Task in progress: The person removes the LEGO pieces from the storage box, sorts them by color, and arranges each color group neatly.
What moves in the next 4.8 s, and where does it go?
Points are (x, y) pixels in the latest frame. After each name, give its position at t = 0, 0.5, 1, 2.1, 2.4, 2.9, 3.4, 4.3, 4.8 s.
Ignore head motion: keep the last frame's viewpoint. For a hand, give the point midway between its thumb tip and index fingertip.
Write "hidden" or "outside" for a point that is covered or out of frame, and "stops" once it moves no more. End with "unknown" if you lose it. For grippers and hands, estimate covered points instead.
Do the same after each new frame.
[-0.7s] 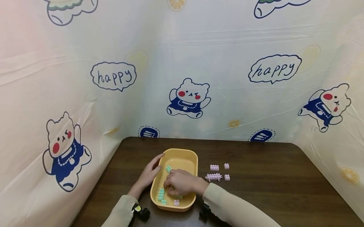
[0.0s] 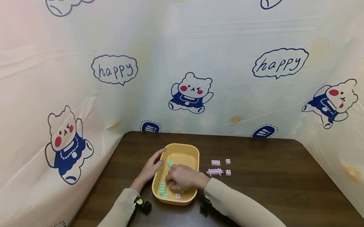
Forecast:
small pink square brick: hidden (173, 172) (202, 161) (237, 170) stops
right hand: (164, 186) (165, 175) (195, 162) (229, 170) (228, 170) (229, 171) (227, 159) (188, 159) (176, 170)

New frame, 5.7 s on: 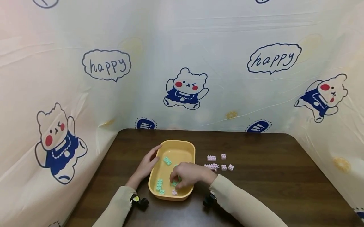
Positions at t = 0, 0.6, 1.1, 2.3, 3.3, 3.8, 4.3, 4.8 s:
small pink square brick: (175, 192) (174, 192) (173, 192) (207, 165) (211, 174) stops
right hand: (168, 187) (170, 193) (170, 193) (204, 166) (207, 175) stops

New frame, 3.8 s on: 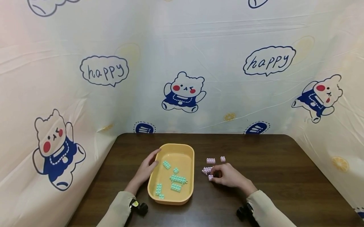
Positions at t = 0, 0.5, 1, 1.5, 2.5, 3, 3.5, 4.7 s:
right hand: (206, 179) (206, 179) (206, 179) (208, 174) (172, 163) (170, 175) (170, 179) (170, 180)

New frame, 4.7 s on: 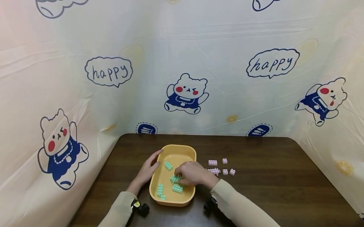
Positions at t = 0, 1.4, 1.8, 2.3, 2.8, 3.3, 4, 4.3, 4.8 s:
long green brick with pegs: (178, 180) (197, 167) (203, 171) (209, 177) (210, 185) (211, 188) stops
right hand: (172, 181) (192, 167) (198, 171) (204, 178) (205, 185) (205, 188) (206, 190) (204, 180) (182, 159)

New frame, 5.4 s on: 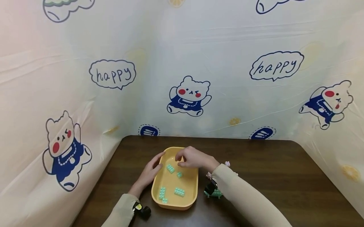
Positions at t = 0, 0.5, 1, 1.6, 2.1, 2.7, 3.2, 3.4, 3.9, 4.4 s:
green rectangular brick: (170, 168) (170, 168) (170, 169) (170, 168) (172, 166) (187, 158) (201, 159) (207, 161) (220, 169) (227, 179)
right hand: (171, 163) (166, 167) (164, 170) (164, 172) (166, 168) (182, 160) (197, 161) (203, 163) (216, 172) (224, 180)

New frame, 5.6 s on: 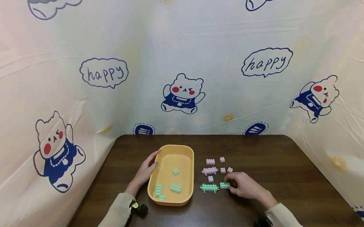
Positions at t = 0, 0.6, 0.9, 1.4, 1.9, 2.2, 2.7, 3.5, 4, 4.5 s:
green rectangular brick: (158, 190) (158, 190) (158, 190) (158, 190) (158, 190) (158, 190) (159, 191) (162, 185) (175, 170) (190, 161)
right hand: (221, 186) (222, 185) (211, 169) (171, 170) (158, 180) (154, 187) (154, 191) (156, 186) (169, 171) (184, 163)

